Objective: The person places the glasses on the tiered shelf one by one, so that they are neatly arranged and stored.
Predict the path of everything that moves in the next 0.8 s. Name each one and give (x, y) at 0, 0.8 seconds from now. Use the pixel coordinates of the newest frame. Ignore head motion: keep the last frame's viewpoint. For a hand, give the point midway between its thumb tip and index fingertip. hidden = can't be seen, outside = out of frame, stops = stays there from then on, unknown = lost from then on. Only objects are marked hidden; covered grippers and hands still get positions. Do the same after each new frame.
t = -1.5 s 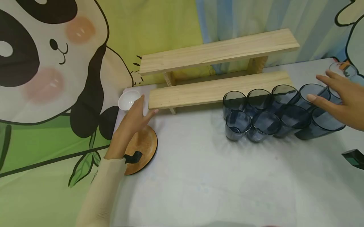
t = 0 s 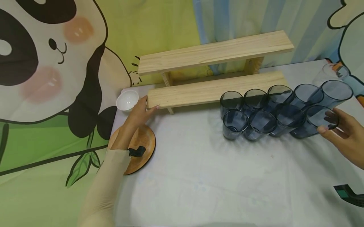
right hand: (328, 117) (310, 126)

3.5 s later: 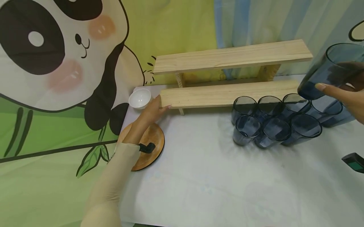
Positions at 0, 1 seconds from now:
blue translucent glass: (331, 71) (249, 51)
right hand: (326, 74) (244, 55)

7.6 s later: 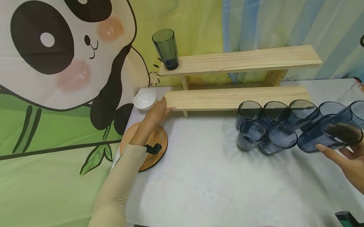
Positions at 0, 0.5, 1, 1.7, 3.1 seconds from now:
blue translucent glass: (329, 134) (328, 117) (328, 98) (293, 73) hidden

